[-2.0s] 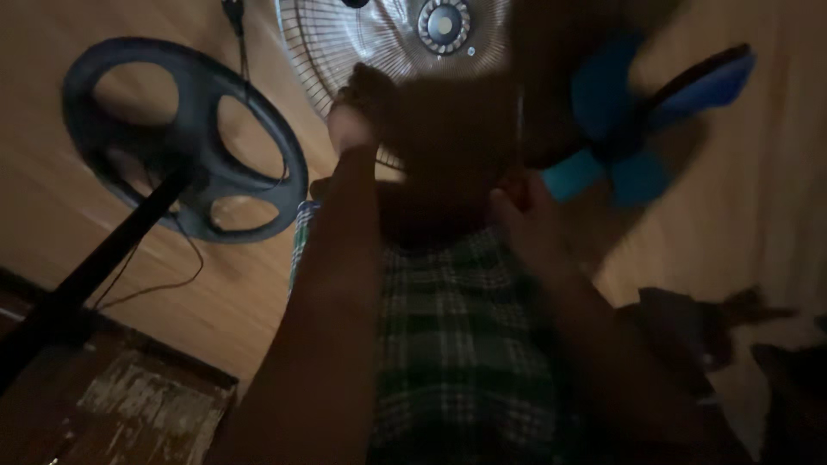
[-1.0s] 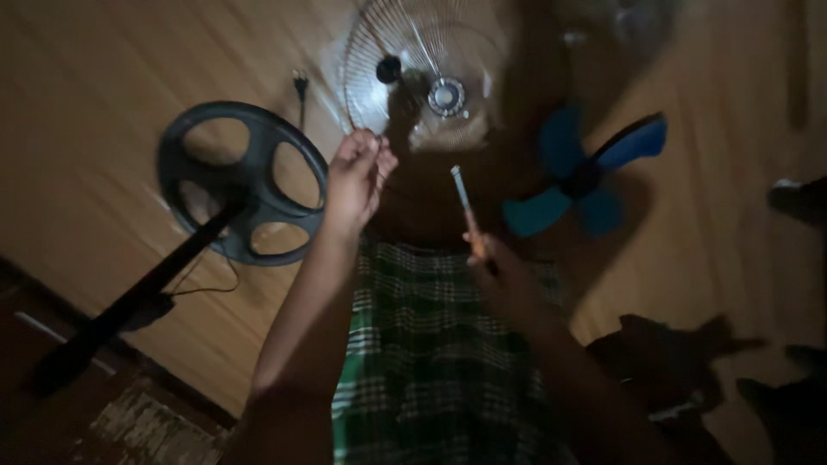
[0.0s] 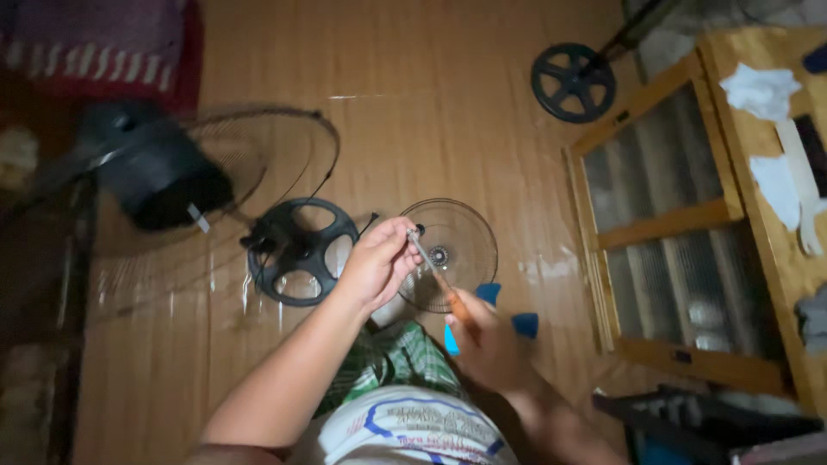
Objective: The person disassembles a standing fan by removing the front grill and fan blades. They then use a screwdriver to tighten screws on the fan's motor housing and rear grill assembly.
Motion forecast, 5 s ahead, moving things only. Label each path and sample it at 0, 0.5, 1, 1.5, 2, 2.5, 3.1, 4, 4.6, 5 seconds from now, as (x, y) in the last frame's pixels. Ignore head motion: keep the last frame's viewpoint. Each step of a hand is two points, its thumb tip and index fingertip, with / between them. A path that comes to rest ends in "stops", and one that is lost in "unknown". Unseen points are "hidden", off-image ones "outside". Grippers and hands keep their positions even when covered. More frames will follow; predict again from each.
orange-handled screwdriver: (445, 287) (360, 314) (302, 290) (288, 235) (284, 210) (287, 208) (292, 211) (295, 202) stops
black wire rear fan grill: (194, 187) (194, 187) (194, 187) (194, 187) (194, 187) (194, 187) (194, 187) (220, 90) (220, 85) (219, 83)
small metal screw: (412, 234) (317, 256) (279, 236) (274, 191) (275, 176) (278, 174) hidden hidden hidden hidden
left hand: (398, 229)/(407, 230) (306, 257)/(318, 255) (269, 236)/(283, 234) (270, 192)/(277, 194) (271, 176)/(276, 177) (273, 177)/(275, 176) (261, 209)/(267, 211) (34, 160)/(40, 106) (29, 157)/(36, 104) (35, 160)/(39, 108)
right hand: (451, 320)/(451, 293) (370, 345)/(357, 330) (301, 322)/(299, 303) (283, 259)/(287, 244) (281, 230)/(286, 216) (283, 229)/(288, 214) (292, 217)/(291, 220) (299, 226)/(304, 210) (301, 222)/(310, 207) (310, 210)/(305, 208)

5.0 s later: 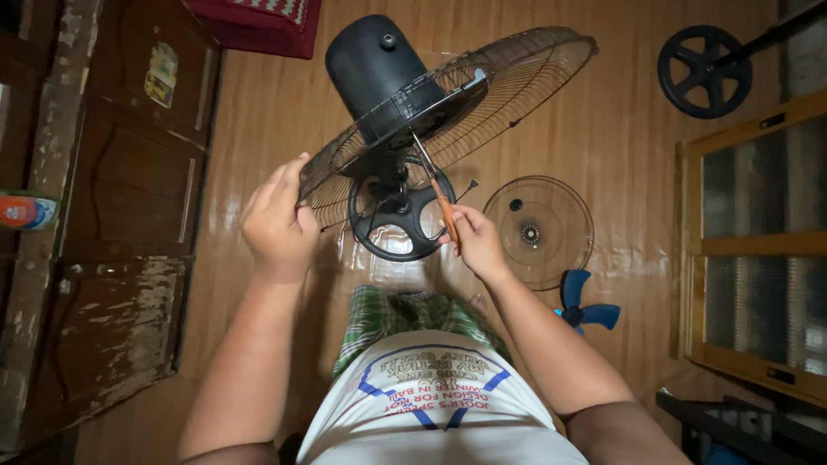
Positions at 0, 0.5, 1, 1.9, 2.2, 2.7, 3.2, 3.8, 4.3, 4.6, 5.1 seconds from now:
orange-handled screwdriver: (442, 200) (443, 197) (443, 196) (420, 187) (405, 174) (413, 174) (412, 187) (408, 191) (416, 193) (420, 194) (420, 187)
black wire rear fan grill: (426, 120) (427, 120) (430, 116) (390, 110) (369, 112) (367, 113) (376, 115) stops
left hand: (292, 198)/(301, 157) (295, 199)/(304, 157) (296, 200)/(305, 158) (253, 164)/(258, 128) (247, 150)/(253, 115) (268, 151)/(273, 125) (261, 145)/(274, 113) (261, 154)/(273, 122) (259, 174)/(267, 132) (258, 175)/(264, 134) (265, 178)/(269, 138)
right hand: (456, 215)/(447, 209) (450, 216)/(449, 210) (448, 220)/(452, 214) (429, 215)/(433, 199) (424, 192)/(419, 184) (433, 185)/(428, 185) (431, 209)/(429, 205) (421, 210)/(420, 204) (428, 206)/(425, 209) (426, 215)/(433, 211) (429, 210)/(437, 204)

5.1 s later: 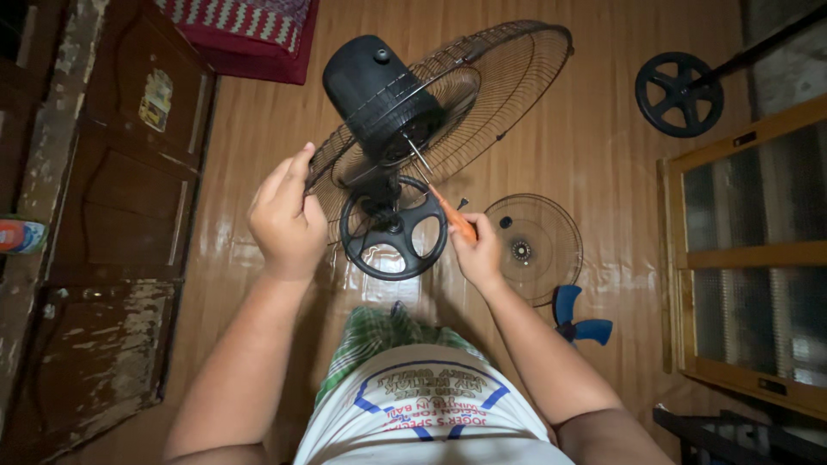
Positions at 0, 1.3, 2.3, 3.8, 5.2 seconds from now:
orange-handled screwdriver: (443, 203) (437, 208) (439, 211) (533, 335) (531, 305)
black wire rear fan grill: (416, 127) (425, 128) (431, 130) (331, 177) (331, 177)
left hand: (300, 191)/(310, 147) (305, 203)/(314, 159) (311, 202)/(321, 164) (466, 333)/(473, 316) (487, 272)/(491, 265)
right hand: (453, 227)/(461, 221) (452, 219)/(446, 223) (454, 221)/(443, 226) (534, 343)/(532, 342) (522, 304)/(532, 303)

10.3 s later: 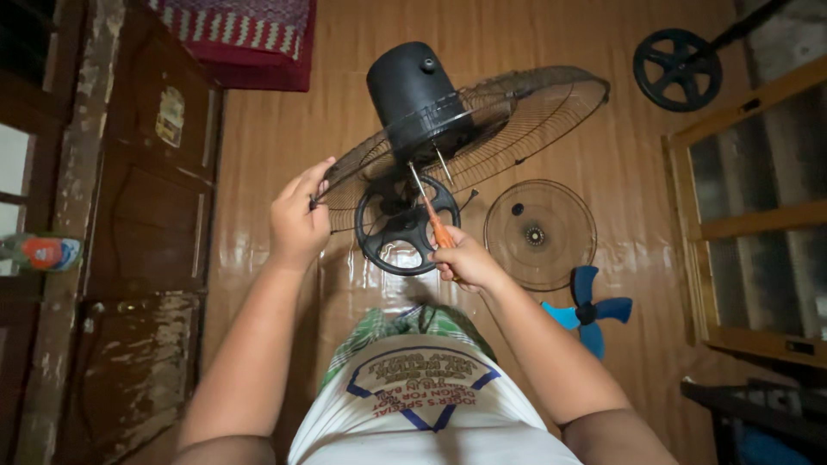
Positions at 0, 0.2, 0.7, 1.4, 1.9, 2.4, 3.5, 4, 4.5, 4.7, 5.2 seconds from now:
black wire rear fan grill: (450, 139) (444, 134) (435, 137) (435, 137) (435, 137) (442, 141) (437, 130) stops
left hand: (315, 199)/(329, 161) (318, 185)/(328, 155) (395, 260)/(408, 240) (392, 238)/(403, 229) (306, 200)/(288, 173) (315, 194)/(313, 174) (315, 178)/(314, 166) (316, 183)/(314, 168) stops
right hand: (430, 257)/(434, 243) (427, 254)/(429, 242) (428, 250)/(423, 237) (429, 241)/(425, 236) (431, 236)/(429, 227) (424, 247)/(432, 231) (436, 242)/(443, 234) (449, 232)/(443, 234) (447, 232)/(440, 233) (441, 234)/(445, 227) (436, 230)/(442, 217)

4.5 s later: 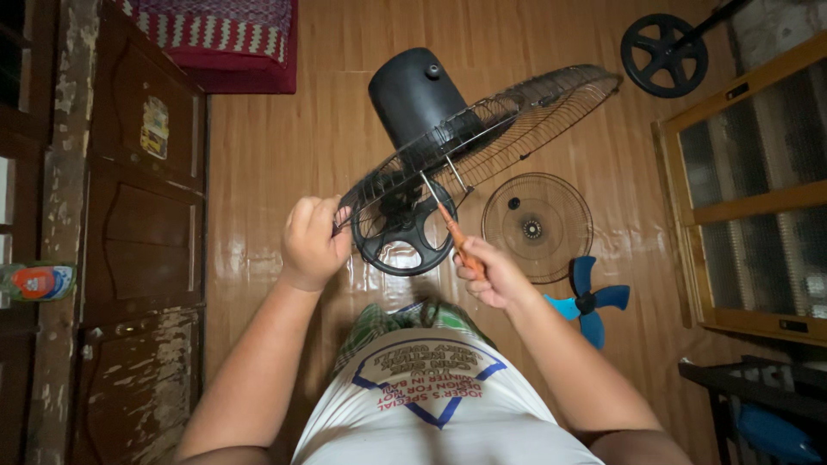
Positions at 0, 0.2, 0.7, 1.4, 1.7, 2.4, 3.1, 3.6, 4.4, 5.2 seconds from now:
orange-handled screwdriver: (448, 220) (449, 219) (450, 219) (449, 209) (456, 205) (475, 251) (480, 275) (487, 277) (491, 270) (496, 277)
black wire rear fan grill: (463, 147) (462, 147) (461, 146) (465, 142) (472, 135) (382, 180) stops
small metal screw: hidden hidden hidden hidden hidden (393, 255) (418, 251) (423, 247) (430, 243) (429, 243)
left hand: (343, 213)/(340, 198) (341, 213)/(338, 199) (344, 215)/(340, 198) (354, 212)/(350, 201) (361, 211)/(354, 201) (393, 261)/(381, 246) (409, 256)/(415, 247) (417, 245)/(429, 238) (423, 245)/(434, 241) (425, 239)/(435, 237)
right hand: (467, 245)/(459, 247) (461, 248)/(465, 240) (458, 245)/(463, 232) (465, 230)/(456, 225) (478, 213)/(457, 220) (497, 271)/(486, 258) (501, 297)/(494, 275) (508, 298)/(501, 275) (511, 290)/(503, 270) (516, 297)/(509, 276)

